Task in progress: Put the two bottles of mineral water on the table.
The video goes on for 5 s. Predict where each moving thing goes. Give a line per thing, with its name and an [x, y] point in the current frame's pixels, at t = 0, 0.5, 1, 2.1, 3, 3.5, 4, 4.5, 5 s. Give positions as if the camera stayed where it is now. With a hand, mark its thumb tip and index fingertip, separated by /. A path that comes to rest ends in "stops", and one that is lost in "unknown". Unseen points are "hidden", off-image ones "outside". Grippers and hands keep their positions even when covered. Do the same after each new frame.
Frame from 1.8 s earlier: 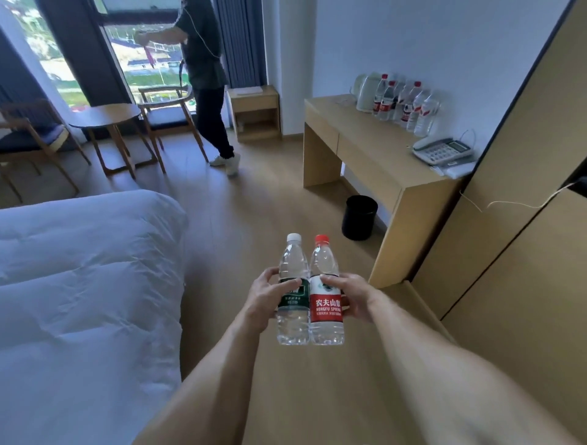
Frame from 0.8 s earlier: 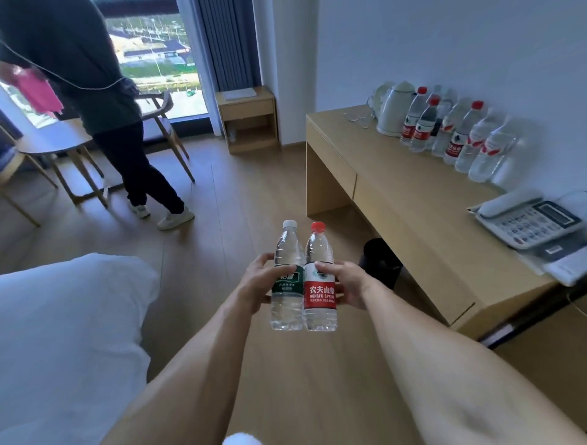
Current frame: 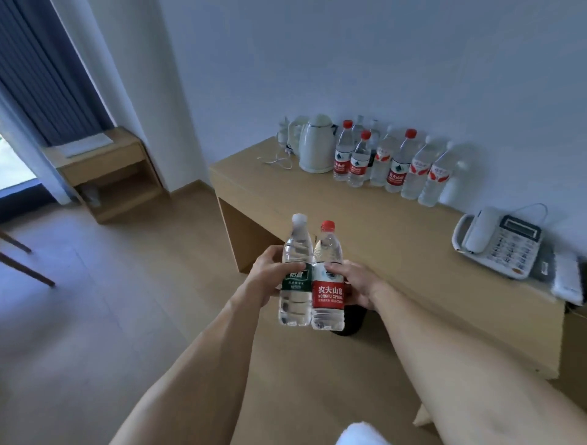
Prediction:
green-label water bottle with white cap: [296, 274] [321, 196] [358, 159] [377, 152] [376, 136] [375, 136] [373, 135] stops
red-label water bottle with red cap: [328, 279] [342, 202] [375, 160] [392, 150] [391, 139] [391, 136] [384, 125] [385, 129] [383, 131]
left hand: [305, 266]/[294, 252] [328, 206]/[322, 190] [360, 178]/[360, 165] [380, 176]/[382, 161] [388, 143]/[391, 135] [388, 142]/[390, 133] [387, 141]/[388, 133] stops
right hand: [322, 267]/[323, 269] [342, 207]/[343, 212] [375, 179]/[380, 179] [392, 185]/[408, 173] [396, 169]/[411, 159] [400, 165]/[410, 158] [395, 156]/[404, 147] stops

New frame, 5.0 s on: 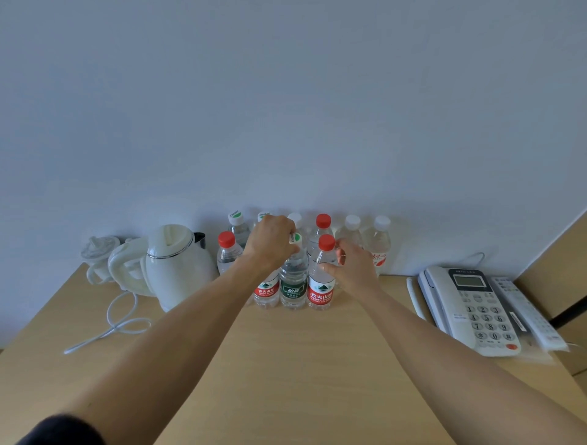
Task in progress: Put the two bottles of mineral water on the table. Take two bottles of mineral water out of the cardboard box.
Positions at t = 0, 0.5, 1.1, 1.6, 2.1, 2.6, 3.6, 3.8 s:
left hand: [296, 243]/[290, 231] [297, 237]/[288, 223] [321, 192]/[318, 177] [472, 232]/[466, 213] outside unknown
right hand: [321, 263]/[332, 250] [326, 266]/[332, 255] [367, 232]/[371, 223] [521, 272]/[531, 264] outside unknown

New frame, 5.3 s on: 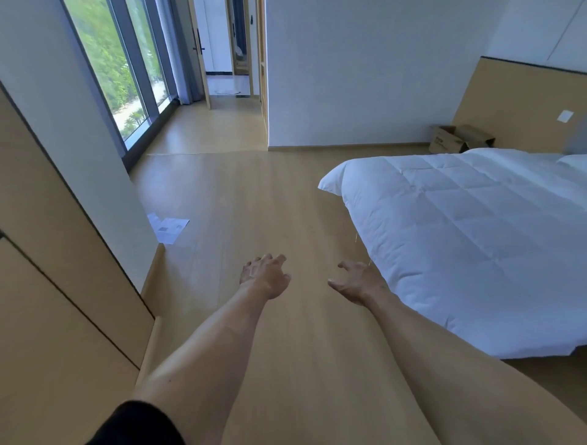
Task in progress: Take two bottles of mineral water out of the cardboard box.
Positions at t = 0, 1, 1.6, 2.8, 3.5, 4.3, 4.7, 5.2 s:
left hand: [289, 273]/[284, 258] [280, 168]/[275, 163] [269, 135]/[267, 132] [276, 106]/[275, 105] [308, 96]/[309, 97] [343, 90]/[344, 91] [363, 91]/[365, 92] [389, 91]/[392, 93]
right hand: [327, 279]/[339, 266] [298, 172]/[304, 170] [286, 135]/[293, 135] [288, 108]/[292, 110] [314, 98]/[320, 100] [349, 96]/[355, 98] [367, 95]/[373, 98] [392, 92]/[398, 94]

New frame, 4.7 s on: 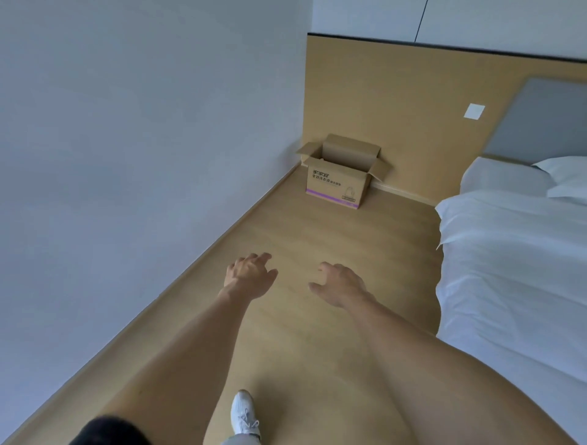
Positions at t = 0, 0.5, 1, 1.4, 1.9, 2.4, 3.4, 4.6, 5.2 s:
left hand: [275, 268]/[270, 255] [302, 191]/[301, 186] [313, 160]/[314, 157] [317, 128]/[317, 126] [332, 120]/[332, 119] [336, 113]/[336, 114] [344, 124]/[342, 126] [330, 163]/[327, 164] [322, 171]/[317, 170]
right hand: [308, 283]/[319, 269] [324, 199]/[334, 194] [330, 164]/[340, 163] [335, 135]/[341, 136] [349, 125]/[353, 129] [346, 111]/[353, 114] [353, 126]/[357, 131] [353, 171]/[357, 175] [354, 181]/[356, 183]

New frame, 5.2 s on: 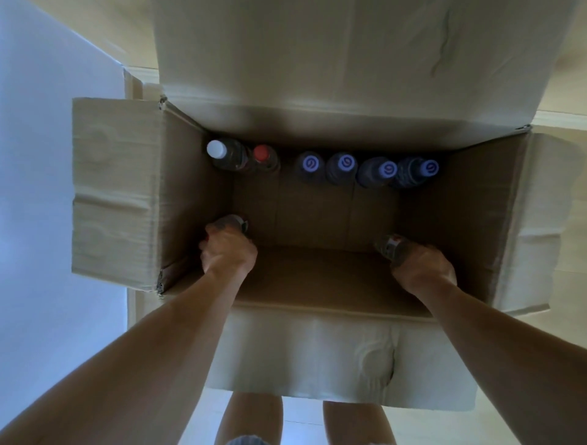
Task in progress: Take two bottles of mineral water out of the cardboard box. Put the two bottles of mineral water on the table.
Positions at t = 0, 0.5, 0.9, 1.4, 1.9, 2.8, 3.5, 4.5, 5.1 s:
red-label water bottle with red cap: [227, 229] [235, 227] [258, 224] [282, 217] [290, 222] [290, 199] hidden hidden hidden
white-cap water bottle with red and white label: [394, 250] [395, 249] [380, 239] [357, 227] [350, 225] [378, 214] hidden hidden hidden
left hand: [247, 240]/[225, 226] [230, 234]/[227, 225] [249, 231]/[250, 221] [281, 237]/[297, 218] [282, 237]/[295, 205] [288, 211]/[304, 173] unknown
right hand: [391, 261]/[394, 239] [413, 253]/[407, 244] [394, 245]/[383, 227] [356, 237]/[354, 215] [347, 242]/[345, 207] [383, 208]/[385, 168] unknown

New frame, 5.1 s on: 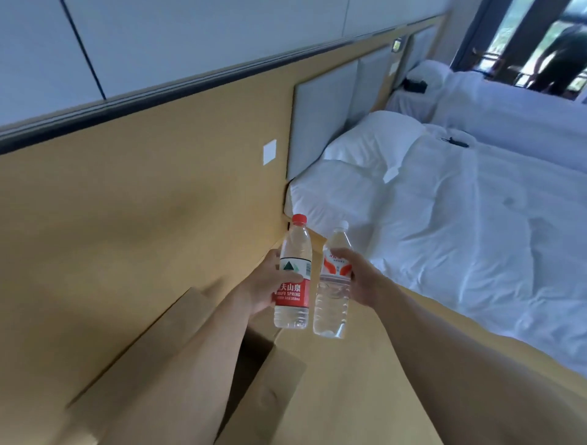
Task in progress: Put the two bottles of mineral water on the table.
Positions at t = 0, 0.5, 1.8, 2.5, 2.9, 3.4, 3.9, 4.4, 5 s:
red-label water bottle with red cap: [293, 274] [465, 312] outside outside outside outside outside outside outside
white-cap water bottle with red and white label: [334, 283] [501, 339] outside outside outside outside outside outside outside
left hand: [303, 284]/[294, 259] [481, 312]/[464, 295] outside outside outside outside outside outside outside
right hand: [327, 254]/[323, 263] [502, 316]/[489, 315] outside outside outside outside outside outside outside

